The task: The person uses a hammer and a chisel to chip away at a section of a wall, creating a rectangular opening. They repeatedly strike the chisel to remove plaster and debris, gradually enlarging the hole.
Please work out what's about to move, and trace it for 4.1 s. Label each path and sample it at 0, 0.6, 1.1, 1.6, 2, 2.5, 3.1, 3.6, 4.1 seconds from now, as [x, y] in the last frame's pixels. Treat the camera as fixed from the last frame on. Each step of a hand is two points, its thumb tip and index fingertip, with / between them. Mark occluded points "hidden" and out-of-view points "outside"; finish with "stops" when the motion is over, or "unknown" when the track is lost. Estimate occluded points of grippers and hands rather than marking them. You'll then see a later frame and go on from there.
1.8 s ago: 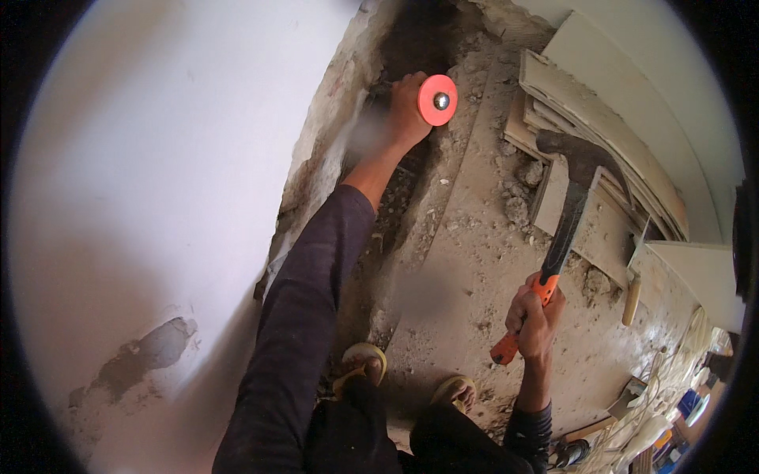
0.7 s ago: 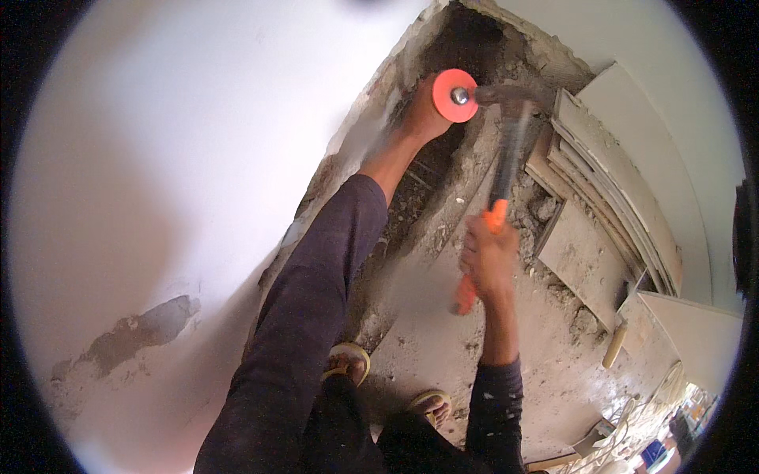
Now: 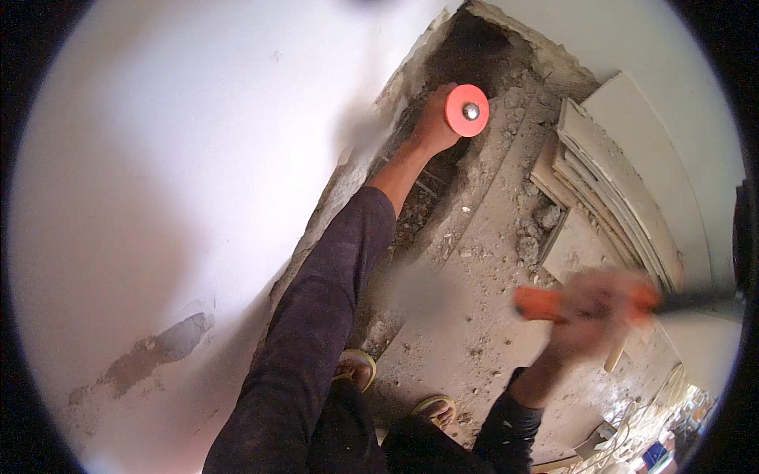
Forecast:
claw hammer with orange and black handle: [685, 303] [682, 277] [682, 254] [545, 218] [588, 288] [569, 285] [529, 191] [516, 176] [498, 192]
steel chisel with round orange hand guard: [465, 110] [461, 109] [448, 97] [440, 101] [480, 97] [476, 108] [456, 100] stops
left hand: [473, 115]/[465, 97] [474, 115]/[466, 97] [459, 107]/[453, 93] [454, 87]/[448, 75] [490, 100]/[486, 84] [483, 110]/[480, 94] [472, 104]/[469, 88] [469, 105]/[467, 89] [480, 110]/[479, 95]
right hand: [608, 275]/[602, 274] [612, 256]/[599, 269] [610, 245]/[587, 257] [510, 261]/[514, 271] [534, 330]/[536, 331] [523, 327]/[525, 329] [501, 231]/[497, 242] [498, 216]/[496, 217] [478, 224]/[480, 229]

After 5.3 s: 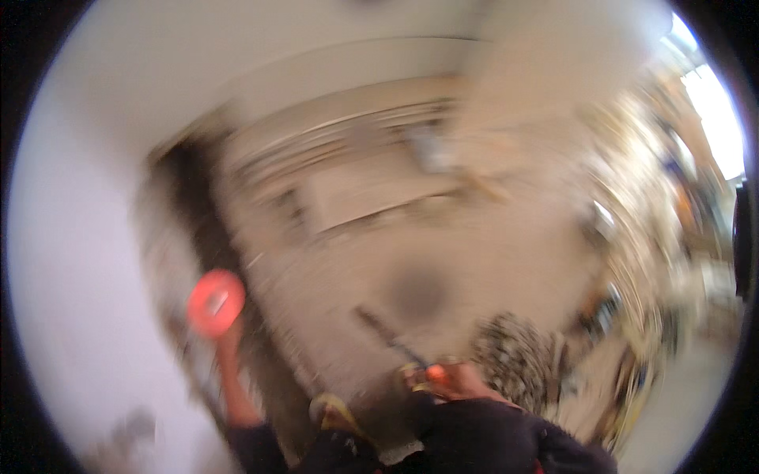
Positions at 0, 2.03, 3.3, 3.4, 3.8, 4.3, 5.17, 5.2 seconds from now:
claw hammer with orange and black handle: [407, 352] [276, 240] [306, 215] [234, 283] [256, 194] [274, 134] [216, 212] [226, 175]
steel chisel with round orange hand guard: [217, 302] [214, 249] [206, 241] [204, 249] [192, 229] [184, 220] [181, 234] [187, 228]
left hand: [235, 290]/[222, 279] [214, 252]/[208, 243] [210, 249]/[194, 237] [207, 250]/[191, 237] [198, 230]/[185, 221] [190, 221]/[181, 215] [184, 236]/[178, 230] [189, 232]/[182, 226]
right hand: [425, 386]/[432, 382] [280, 291]/[286, 291] [263, 273]/[265, 276] [241, 318]/[249, 320] [256, 267]/[254, 266] [238, 217]/[239, 222] [230, 271]/[235, 270] [231, 253]/[235, 252]

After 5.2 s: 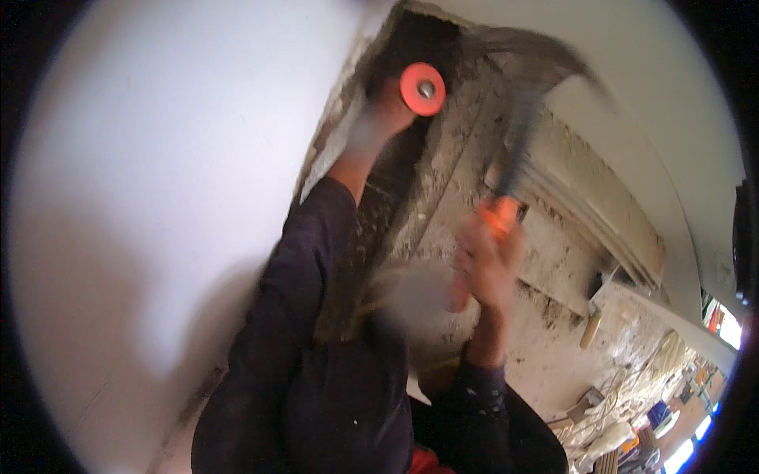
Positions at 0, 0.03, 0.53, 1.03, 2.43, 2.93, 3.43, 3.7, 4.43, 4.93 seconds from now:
claw hammer with orange and black handle: [512, 168] [561, 176] [558, 212] [613, 248] [440, 207] [473, 234] [432, 238] [478, 283] [435, 230] [436, 228]
steel chisel with round orange hand guard: [421, 90] [433, 94] [454, 111] [443, 105] [425, 122] [437, 134] [421, 139] stops
left hand: [424, 96]/[422, 84] [433, 99]/[430, 87] [453, 116]/[450, 103] [440, 105]/[436, 88] [433, 131]/[432, 111] [437, 140]/[437, 116] [428, 139]/[418, 129] [422, 140]/[416, 122] [424, 132]/[418, 110] [420, 138]/[418, 111]
right hand: [474, 224]/[475, 224] [498, 227]/[499, 226] [504, 246]/[505, 242] [555, 248]/[538, 251] [414, 235]/[411, 246] [438, 252]/[431, 261] [402, 256]/[399, 266] [411, 271]/[405, 277] [409, 258]/[411, 268] [406, 259]/[405, 260]

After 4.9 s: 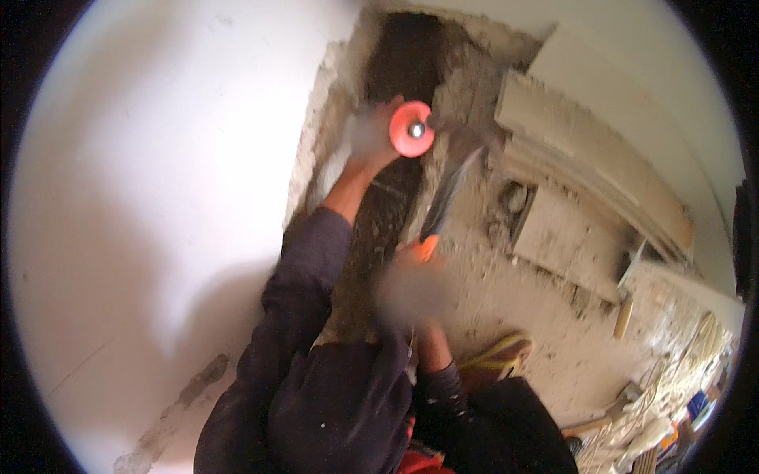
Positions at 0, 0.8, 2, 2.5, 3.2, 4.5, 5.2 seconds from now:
claw hammer with orange and black handle: [436, 213] [463, 229] [517, 242] [515, 252] [496, 222] [482, 195] [436, 155]
steel chisel with round orange hand guard: [410, 129] [411, 119] [399, 130] [399, 129] [431, 123] [406, 108] [414, 84]
left hand: [414, 129]/[406, 103] [419, 122]/[406, 102] [409, 127]/[396, 104] [412, 129]/[401, 106] [435, 121]/[428, 112] [412, 105]/[398, 83] [422, 85]/[411, 70]
right hand: [410, 248]/[411, 250] [419, 245]/[417, 254] [445, 249]/[435, 258] [436, 248]/[433, 245] [441, 247]/[439, 252] [428, 219]/[429, 222] [417, 200]/[421, 203]

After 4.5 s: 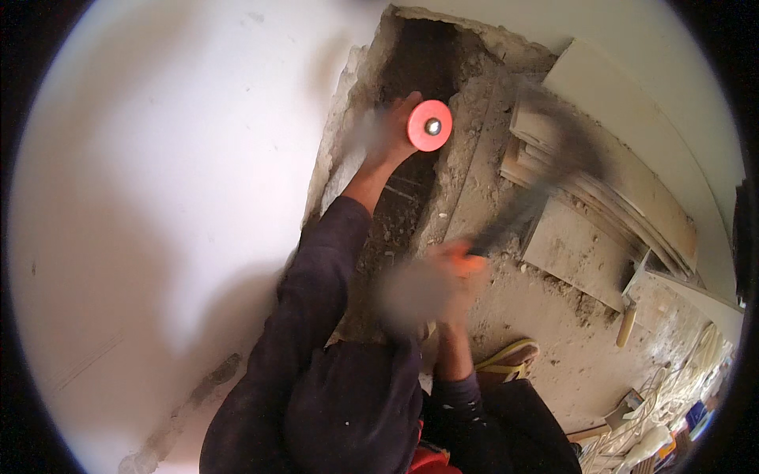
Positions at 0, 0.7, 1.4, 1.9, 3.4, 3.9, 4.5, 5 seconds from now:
claw hammer with orange and black handle: [500, 225] [457, 180] [595, 208] [577, 217] [504, 189] [471, 189] [533, 217] [535, 220]
steel chisel with round orange hand guard: [427, 126] [437, 103] [438, 105] [427, 110] [397, 107] [413, 130] [426, 140] [428, 132]
left hand: [433, 123]/[420, 100] [445, 104]/[435, 87] [443, 105]/[437, 89] [431, 108]/[423, 93] [404, 105]/[397, 89] [421, 137]/[413, 117] [437, 142]/[423, 127] [437, 131]/[422, 119]
right hand: [445, 246]/[446, 248] [434, 224]/[437, 227] [521, 223]/[521, 220] [521, 251]/[498, 234] [451, 226]/[450, 233] [443, 233]/[447, 239] [479, 267]/[488, 269] [483, 270]/[491, 269]

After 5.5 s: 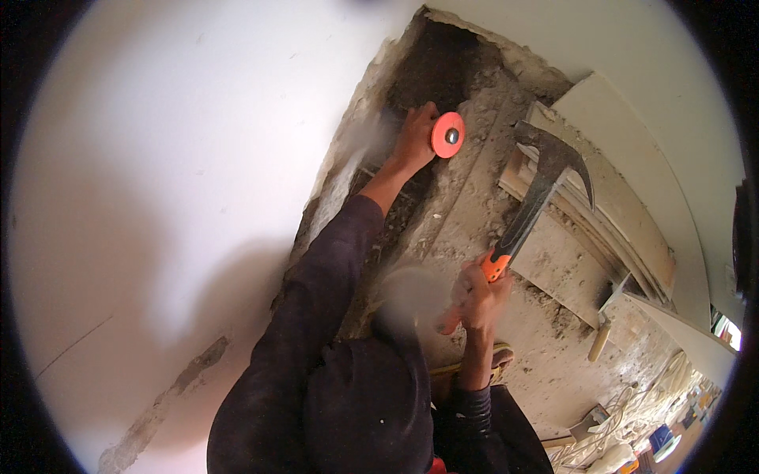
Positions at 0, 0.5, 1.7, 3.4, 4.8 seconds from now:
claw hammer with orange and black handle: [519, 225] [462, 195] [559, 188] [496, 318] [468, 344]
steel chisel with round orange hand guard: [445, 135] [435, 115] [426, 93] [310, 371] [372, 338]
left hand: [451, 136]/[439, 126] [449, 120]/[439, 103] [436, 98]/[428, 79] [362, 392]/[355, 377] [373, 354]/[379, 334]
right hand: [471, 263]/[477, 269] [432, 238]/[438, 244] [491, 210]/[489, 220] [512, 351]/[514, 338] [455, 376]/[456, 364]

